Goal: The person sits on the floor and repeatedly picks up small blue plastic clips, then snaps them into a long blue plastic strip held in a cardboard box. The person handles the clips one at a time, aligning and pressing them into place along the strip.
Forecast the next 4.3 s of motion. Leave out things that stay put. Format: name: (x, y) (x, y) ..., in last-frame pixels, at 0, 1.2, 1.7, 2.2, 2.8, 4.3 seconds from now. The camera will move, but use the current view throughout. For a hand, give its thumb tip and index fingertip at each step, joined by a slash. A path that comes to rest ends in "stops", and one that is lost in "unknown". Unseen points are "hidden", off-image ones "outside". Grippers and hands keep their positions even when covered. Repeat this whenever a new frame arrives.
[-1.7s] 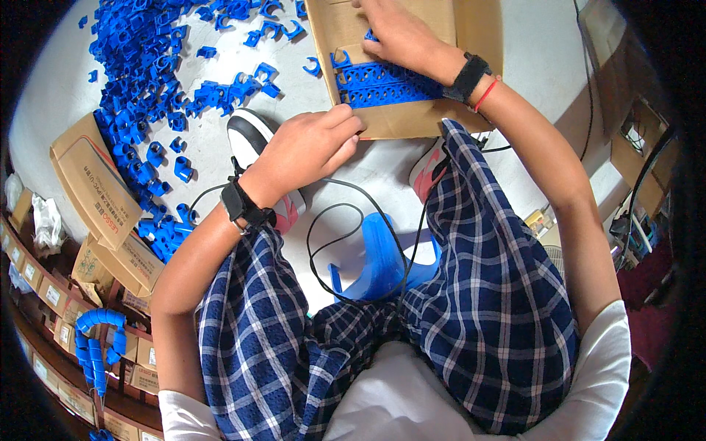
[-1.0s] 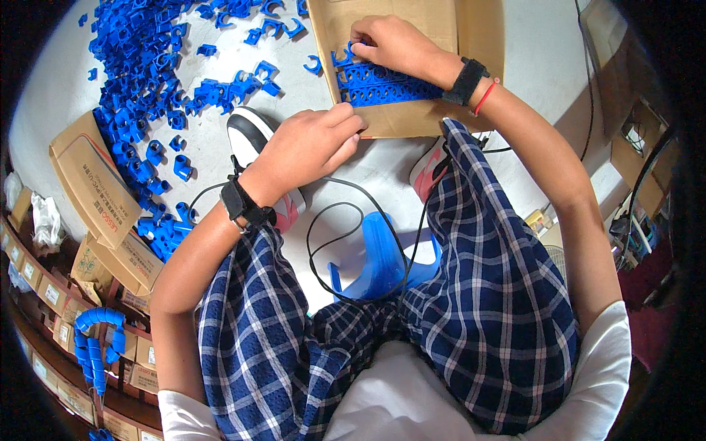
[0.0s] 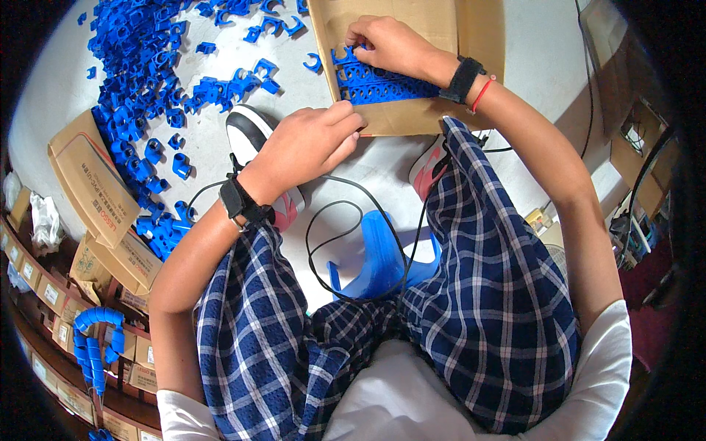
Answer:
handful of blue plastic clips: (219, 92) (228, 85) (237, 77) (224, 75) (223, 87) (264, 111)
left hand: (354, 138)/(356, 128) (253, 90)/(211, 67) (255, 87)/(244, 60) (236, 79)/(228, 61) (185, 82)/(230, 47) (239, 102)/(282, 80)
right hand: (358, 51)/(351, 41) (358, 32)/(350, 21) (354, 37)/(347, 27) (352, 26)/(342, 14) (285, 120)/(245, 98) (388, 41)/(385, 31)

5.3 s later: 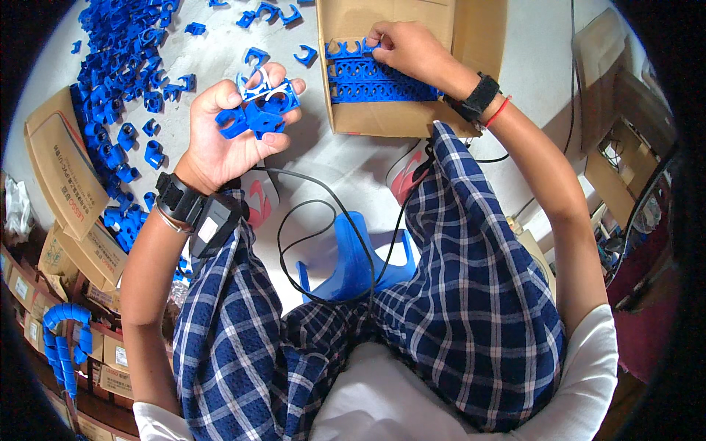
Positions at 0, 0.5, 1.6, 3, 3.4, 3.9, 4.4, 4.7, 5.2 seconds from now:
handful of blue plastic clips: (257, 106) (260, 105) (280, 119) (279, 134) (280, 133) (284, 130) (296, 114) (297, 112) (303, 114)
blue plastic clip: hidden hidden (314, 111) (383, 47) (383, 51) (386, 52) stops
blue plastic clip: hidden hidden hidden hidden hidden hidden (319, 126) (328, 121) (332, 105)
left hand: (233, 94)/(276, 76) (232, 93)/(276, 77) (255, 103)/(302, 87) (262, 124)/(301, 115) (260, 125)/(299, 114) (265, 116)/(305, 109) (280, 99)/(313, 86) (284, 97)/(314, 84) (306, 91)/(336, 86)
right hand: (375, 49)/(373, 44) (370, 43)/(361, 32) (336, 112)/(316, 98) (394, 50)/(388, 43) (395, 53)/(389, 50) (372, 55)/(364, 48) (319, 150)/(316, 105) (323, 139)/(326, 107) (331, 124)/(338, 96)

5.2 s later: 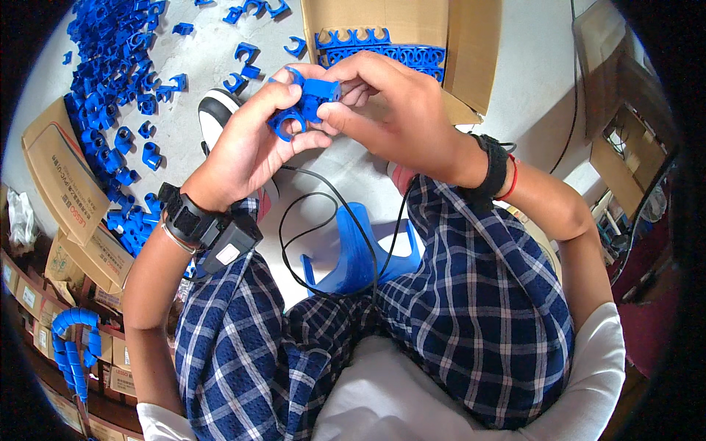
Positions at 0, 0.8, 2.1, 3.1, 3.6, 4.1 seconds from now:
handful of blue plastic clips: (292, 106) (302, 110) (312, 132) (308, 130) (309, 129) (300, 119)
blue plastic clip: (321, 95) (331, 112) (398, 28) (395, 36) stops
left hand: (293, 83)/(325, 75) (314, 98)/(329, 93) (320, 137)/(336, 131) (315, 133)/(329, 127) (319, 130)/(333, 127) (299, 81)/(331, 103)
right hand: (321, 115)/(326, 86) (335, 129)/(316, 97) (404, 24)/(403, 21) (395, 29)/(392, 24) (396, 28)/(391, 24) (340, 119)/(329, 100)

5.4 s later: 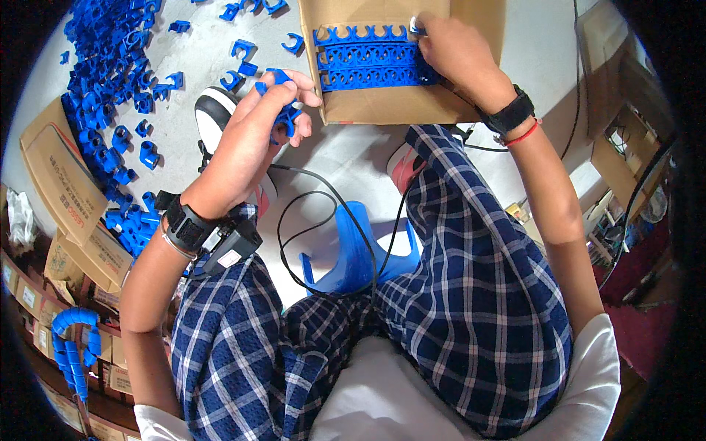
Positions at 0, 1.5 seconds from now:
right hand: (427, 35)/(429, 32) (420, 31)/(413, 20)

